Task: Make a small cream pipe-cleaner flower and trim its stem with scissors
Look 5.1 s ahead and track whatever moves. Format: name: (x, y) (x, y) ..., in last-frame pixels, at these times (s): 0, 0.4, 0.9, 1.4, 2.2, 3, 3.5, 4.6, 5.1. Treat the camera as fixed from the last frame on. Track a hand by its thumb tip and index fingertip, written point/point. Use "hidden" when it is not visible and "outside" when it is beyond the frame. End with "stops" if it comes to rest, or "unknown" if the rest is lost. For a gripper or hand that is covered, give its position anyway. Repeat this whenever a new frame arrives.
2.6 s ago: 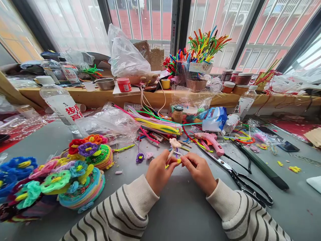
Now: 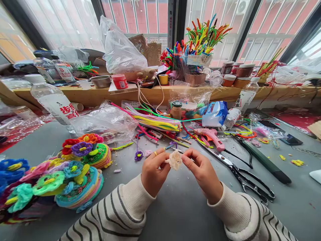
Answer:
cream pipe-cleaner flower: (175, 160) (173, 160) (173, 165) (177, 167) (176, 166) (180, 151) (181, 153) (181, 154) (171, 145)
tiny yellow pipe-cleaner ball: hidden hidden (181, 157) (181, 156) (181, 156) (190, 148) (185, 153) (183, 154) (178, 170)
left hand: (174, 158)/(174, 164) (174, 159)/(175, 167) (171, 162)/(178, 163) (174, 162)/(180, 155) (173, 161)/(179, 158) (172, 155)/(174, 157) (173, 156)/(176, 159) (178, 159)/(180, 159) (170, 151)/(170, 152)
right hand: (181, 156)/(183, 162) (183, 156)/(184, 161) (183, 155)/(184, 162) (184, 155)/(184, 160) (184, 154)/(182, 159) (193, 148)/(193, 151) (189, 152)/(189, 156) (187, 154)/(186, 155) (179, 167)/(179, 170)

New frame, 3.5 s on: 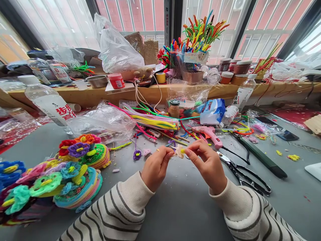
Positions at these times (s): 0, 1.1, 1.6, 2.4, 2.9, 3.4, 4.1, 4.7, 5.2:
cream pipe-cleaner flower: (179, 151) (179, 152) (169, 144) (169, 144) (170, 144) (170, 145) (166, 143) stops
tiny yellow pipe-cleaner ball: (183, 151) (181, 152) (176, 168) (176, 165) stops
pink hot glue gun: (209, 133) (209, 133) (209, 133) (209, 133) (205, 133) (207, 134) (209, 129) (217, 119) (210, 122)
left hand: (171, 154)/(174, 158) (176, 158)/(178, 158) (167, 149)/(167, 150) (168, 150)/(168, 151) (169, 150)/(169, 152) (169, 150)/(169, 152) (166, 149)/(166, 150) (167, 150)/(168, 151) (164, 149)/(165, 150)
right hand: (187, 150)/(186, 154) (185, 152)/(184, 153) (178, 165)/(177, 168) (215, 145)/(219, 145) (208, 143)/(212, 147) (213, 140)/(219, 143) (217, 136)/(221, 139) (225, 131)/(228, 128) (219, 130)/(216, 130)

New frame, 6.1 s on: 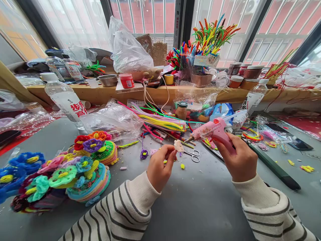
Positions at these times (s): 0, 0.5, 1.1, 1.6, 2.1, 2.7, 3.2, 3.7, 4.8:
cream pipe-cleaner flower: (178, 146) (178, 146) (174, 150) (165, 142) (165, 139) (165, 139) (154, 142) (144, 142) (157, 127)
pink hot glue gun: (214, 131) (214, 131) (213, 137) (212, 139) (211, 143) (206, 138) (208, 140) stops
small silver scissors: (191, 155) (191, 155) (191, 155) (191, 155) (191, 155) (191, 155) (191, 155) (192, 157) (177, 168)
left hand: (176, 153)/(177, 154) (176, 152)/(177, 154) (170, 148)/(172, 149) (162, 143)/(164, 141) (163, 144)/(162, 140) (165, 144)/(163, 141) (157, 146)/(159, 144) (159, 142)/(163, 135) (164, 135)/(169, 132)
right hand: (217, 142)/(222, 134) (216, 142)/(222, 135) (214, 143)/(221, 141) (213, 146)/(220, 144) (212, 149)/(221, 141) (204, 143)/(212, 139) (197, 158)/(197, 156) (201, 162)/(201, 159) (174, 172)/(182, 181)

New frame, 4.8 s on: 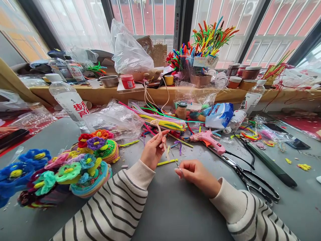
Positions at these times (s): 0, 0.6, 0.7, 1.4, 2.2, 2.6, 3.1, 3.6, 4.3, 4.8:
cream pipe-cleaner flower: (157, 126) (160, 125) (161, 126) (162, 127) (164, 127) (158, 126) (154, 126) (154, 125) (161, 126) (161, 126)
small silver scissors: (177, 164) (174, 176) (173, 175) (172, 175) (174, 174) (173, 172) stops
left hand: (164, 134)/(168, 131) (163, 133)/(169, 132) (164, 133)/(170, 133) (165, 134)/(171, 134) (167, 135)/(173, 135) (163, 134)/(168, 133) (160, 133)/(165, 132) (159, 133)/(164, 132) (165, 135)/(170, 135) (164, 135)/(169, 135)
right hand: (174, 169)/(182, 178) (172, 187)/(172, 201) (174, 185)/(172, 201) (177, 184)/(175, 202) (177, 184)/(177, 203) (174, 179)/(178, 196) (172, 179)/(178, 196) (171, 180)/(181, 193) (176, 187)/(177, 195) (178, 186)/(179, 196)

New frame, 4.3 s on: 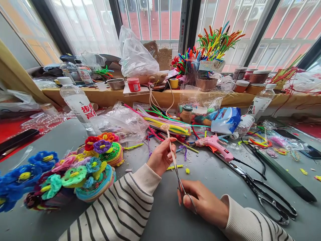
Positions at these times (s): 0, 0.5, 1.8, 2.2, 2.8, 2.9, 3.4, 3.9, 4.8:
small silver scissors: (181, 184) (181, 183) (182, 184) (181, 183) (180, 186) (180, 185) (185, 180) (184, 182) (188, 185)
right hand: (183, 197)/(183, 205) (185, 196)/(186, 206) (178, 192)/(189, 197) (177, 189)/(189, 198) (181, 196)/(185, 211) (182, 194)/(184, 212) (196, 187)/(175, 206) (192, 191)/(177, 210) (198, 195)/(191, 183)

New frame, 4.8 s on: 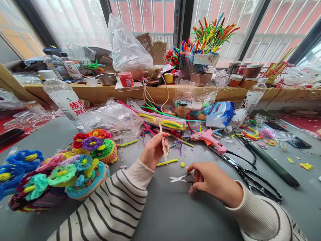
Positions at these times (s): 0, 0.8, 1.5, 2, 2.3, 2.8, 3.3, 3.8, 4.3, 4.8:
cream pipe-cleaner flower: (160, 127) (162, 128) (161, 128) (152, 124) (157, 122) (174, 136) (180, 145) stops
pink hot glue gun: (208, 139) (208, 139) (210, 134) (212, 130) (213, 130) (216, 128) stops
left hand: (163, 134)/(169, 135) (165, 135)/(170, 137) (164, 135)/(169, 137) (162, 136)/(163, 130) (161, 135)/(163, 136) (174, 145)/(176, 143) (175, 148)/(179, 151) stops
right hand: (193, 187)/(186, 177) (210, 139)/(212, 140) (217, 137)/(215, 139) (215, 134)/(217, 137) (210, 138)/(217, 136) (214, 139)/(220, 132) (214, 140)/(221, 132) (215, 142)/(224, 131) stops

